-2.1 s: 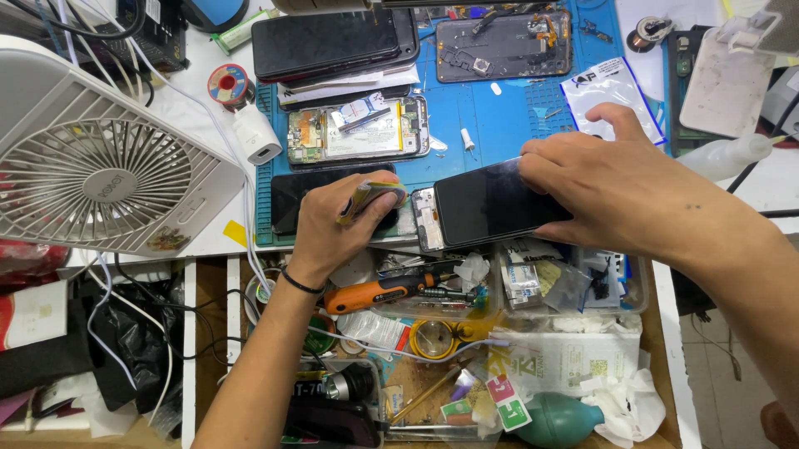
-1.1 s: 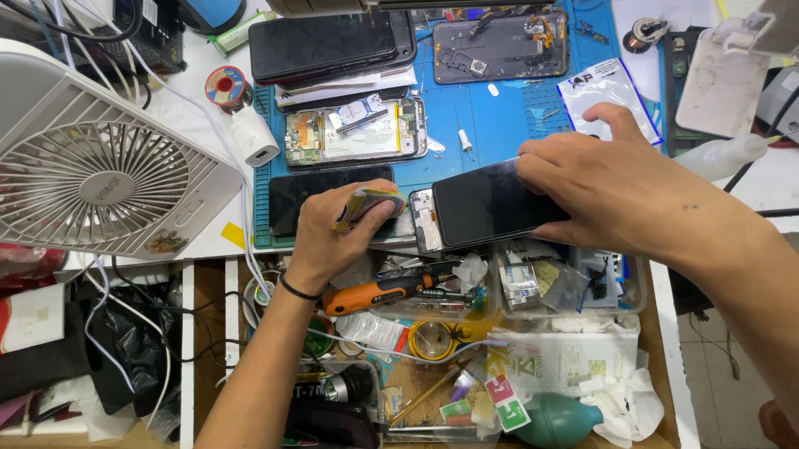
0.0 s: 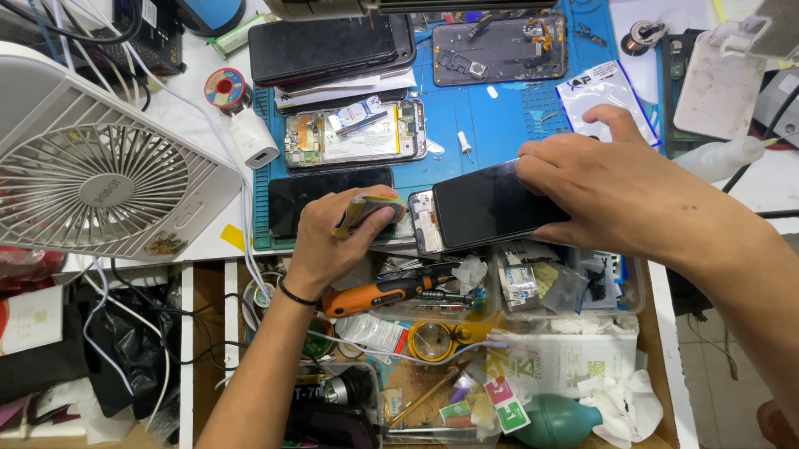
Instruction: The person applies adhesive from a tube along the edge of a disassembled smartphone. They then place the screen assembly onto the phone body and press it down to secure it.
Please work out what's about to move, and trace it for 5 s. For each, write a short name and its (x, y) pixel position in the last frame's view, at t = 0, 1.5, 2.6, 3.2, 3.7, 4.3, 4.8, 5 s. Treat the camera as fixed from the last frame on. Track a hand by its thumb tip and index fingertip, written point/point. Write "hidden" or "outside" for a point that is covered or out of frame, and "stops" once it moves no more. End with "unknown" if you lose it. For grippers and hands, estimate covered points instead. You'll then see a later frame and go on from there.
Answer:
yellow and silver adhesive tube: (367, 210) (366, 218) (369, 226) (370, 228) (369, 230) (369, 233) stops
left hand: (389, 211)/(395, 202) (391, 221)/(398, 209) (392, 228)/(400, 219) (392, 233)/(401, 221) (392, 237)/(401, 224) (392, 241)/(402, 226) stops

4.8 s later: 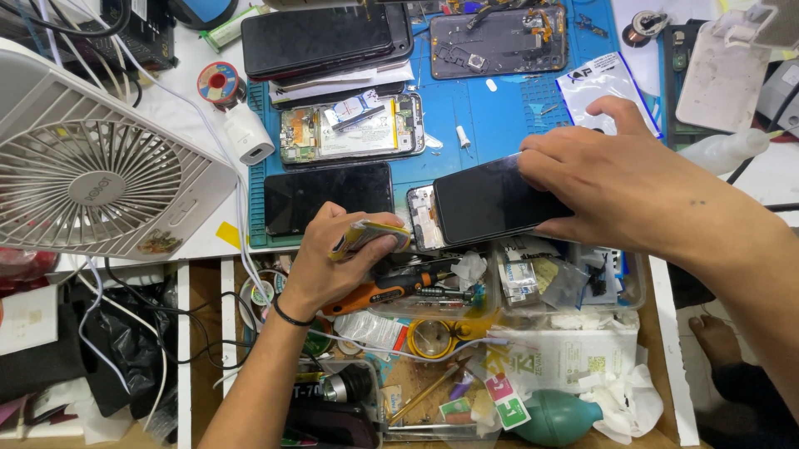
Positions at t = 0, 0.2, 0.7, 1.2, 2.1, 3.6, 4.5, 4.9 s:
yellow and silver adhesive tube: (367, 234) (368, 234) (369, 237) (369, 241) (379, 246) (371, 246) (287, 245) (281, 302)
left hand: (390, 242)/(400, 226) (391, 243)/(401, 227) (390, 245)/(401, 229) (391, 250)/(400, 231) (402, 254)/(411, 234) (394, 253)/(403, 235) (313, 249)/(328, 256) (297, 300)/(317, 321)
right hand: (547, 230)/(537, 181) (546, 228)/(539, 182) (547, 229)/(535, 179) (545, 230)/(540, 183) (546, 230)/(541, 183) (545, 230)/(542, 184) (553, 231)/(551, 185) (553, 233)/(555, 181)

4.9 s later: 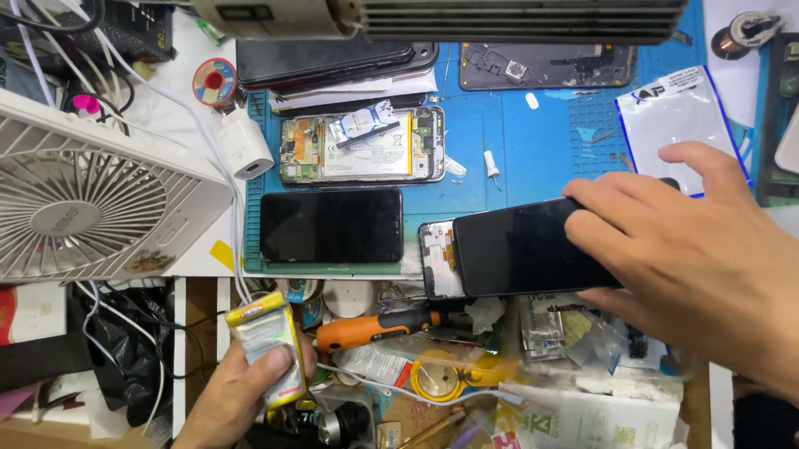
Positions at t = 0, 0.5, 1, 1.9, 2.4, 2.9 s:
yellow and silver adhesive tube: (268, 347) (301, 347) (378, 378) hidden hidden hidden
black smartphone screen assembly: (534, 248) (532, 244) (526, 245) (520, 244) stops
left hand: (284, 349)/(309, 366) (309, 341)/(332, 357) (393, 375)/(359, 412) (370, 391)/(345, 364) (343, 394)/(316, 392) (340, 401)/(283, 382)
right hand: (591, 296)/(603, 240) (589, 295)/(594, 241) (580, 293)/(591, 243) (571, 282)/(582, 242) (562, 290)/(575, 248) (568, 288)/(576, 242)

